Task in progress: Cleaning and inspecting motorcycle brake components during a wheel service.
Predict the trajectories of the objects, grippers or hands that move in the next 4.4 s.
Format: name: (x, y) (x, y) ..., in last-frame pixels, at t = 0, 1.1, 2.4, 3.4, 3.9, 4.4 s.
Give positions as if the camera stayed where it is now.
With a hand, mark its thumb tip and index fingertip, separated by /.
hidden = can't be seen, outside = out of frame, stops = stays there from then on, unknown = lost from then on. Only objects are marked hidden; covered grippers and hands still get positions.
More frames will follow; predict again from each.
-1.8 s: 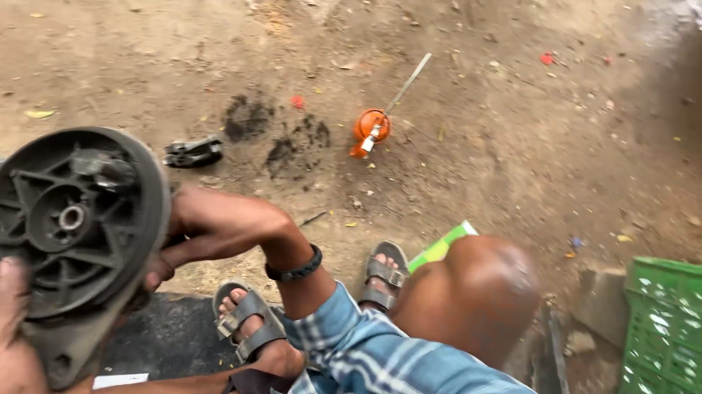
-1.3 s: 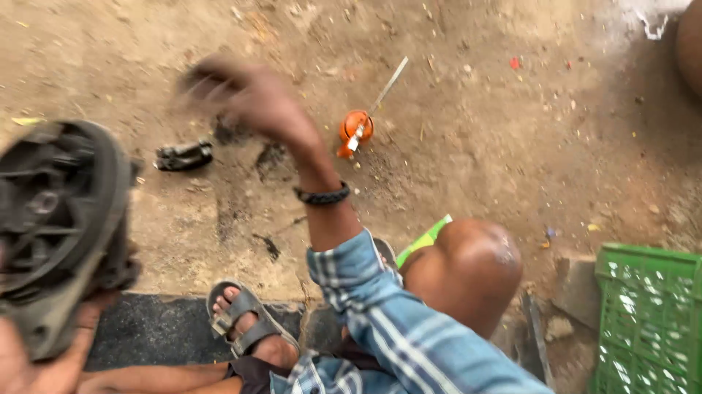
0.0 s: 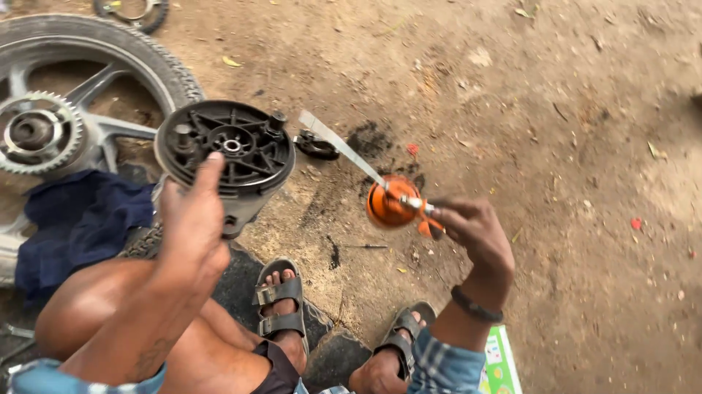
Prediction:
round black brake backing plate: (228, 150) (220, 149) (220, 153) (222, 154) (233, 156) (266, 159)
orange oil can with long spout: (394, 202) (371, 206) (362, 213) (356, 218) (400, 195) (448, 202)
left hand: (215, 154)/(215, 143) (211, 157)/(198, 155) (209, 158)/(201, 158) (212, 159)/(205, 161) (216, 163)/(223, 157) (240, 170)/(254, 162)
right hand: (434, 209)/(429, 200) (405, 212)/(399, 205) (398, 211)/(393, 208) (398, 213)/(391, 211) (455, 184)/(445, 196) (461, 204)/(454, 208)

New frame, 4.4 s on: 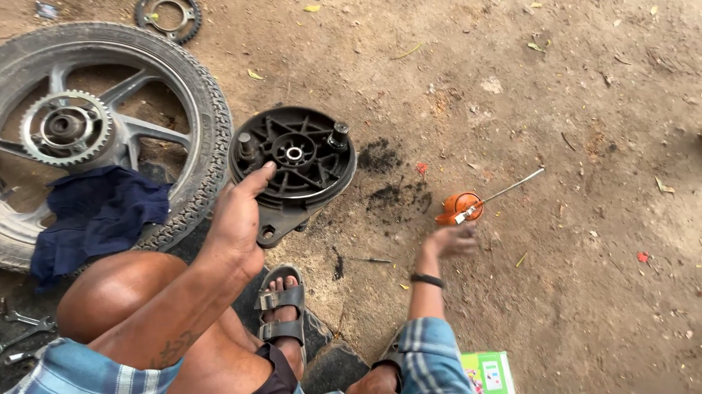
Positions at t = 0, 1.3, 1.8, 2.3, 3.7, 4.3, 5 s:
round black brake backing plate: (294, 158) (320, 153) (322, 156) (313, 149) (324, 152) (330, 154) (321, 154)
left hand: (270, 166)/(281, 160) (277, 166)/(303, 159) (277, 169)/(307, 167) (269, 162)/(293, 150) (280, 162)/(306, 155) (285, 164)/(309, 160) (280, 163)/(301, 157)
right hand: (470, 221)/(462, 224) (365, 187)/(343, 163) (359, 226)/(342, 228) (339, 218)/(325, 205) (342, 223)/(332, 212) (336, 227)/(333, 198) (348, 194)/(341, 169)

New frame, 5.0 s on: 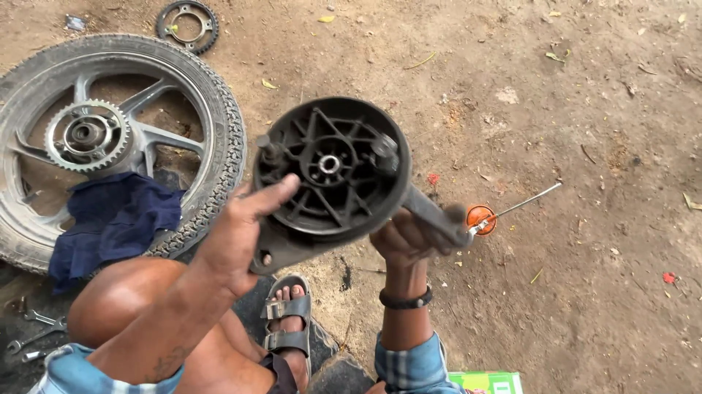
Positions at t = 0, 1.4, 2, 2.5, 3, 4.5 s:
round black brake backing plate: (329, 169) (321, 164) (310, 163) (313, 161) (320, 162) (244, 172)
left hand: (289, 177)/(309, 171) (281, 178)/(300, 167) (276, 177)/(297, 166) (272, 173)/(293, 163) (282, 173)/(304, 162) (211, 199)/(205, 185)
right hand: (356, 207)/(349, 183) (336, 235)/(342, 249) (319, 235)/(316, 222) (425, 216)/(407, 238) (321, 243)/(311, 218) (321, 202)/(317, 210)

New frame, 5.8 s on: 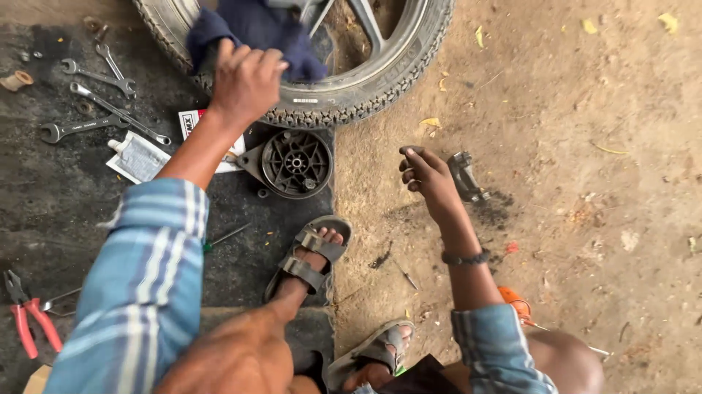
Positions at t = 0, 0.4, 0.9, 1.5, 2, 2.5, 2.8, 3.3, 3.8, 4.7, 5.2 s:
dark blue rag: (258, 38) (377, 318) (311, 268) (285, 163) (255, 174) (195, 255) (165, 247) stops
red and white brake shoe box: (206, 138) (206, 138) (206, 138) (206, 138) (206, 138) (206, 138) (206, 138) (181, 178) (242, 199) (232, 220) (219, 198)
left hand: (283, 64)/(276, 61) (372, 223)/(375, 203) (313, 221)/(315, 204) (317, 156)/(356, 169) (314, 212)/(319, 199) (220, 232)/(190, 218) (252, 200)/(238, 129) (160, 187)/(203, 146) (220, 254)/(247, 144) (229, 262)/(267, 167) (229, 246)/(242, 147)
right hand: (410, 152)/(400, 151) (346, 198)/(344, 175) (324, 204)/(301, 217) (315, 170)/(336, 161) (305, 202)/(308, 189) (257, 270)/(251, 258) (276, 235)/(268, 224) (281, 184)/(279, 171) (265, 215)/(265, 154) (271, 242)/(262, 207) (297, 205)/(294, 194)

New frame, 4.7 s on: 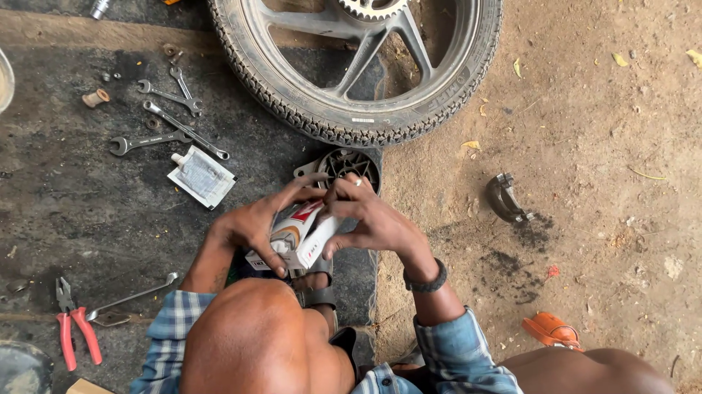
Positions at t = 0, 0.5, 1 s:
red and white brake shoe box: (298, 234) (282, 209) (268, 200)
left hand: (281, 277)/(322, 180) (279, 260)/(297, 157) (266, 247)/(314, 175)
right hand: (328, 258)/(319, 221) (349, 221)/(341, 208) (341, 183)/(321, 181)

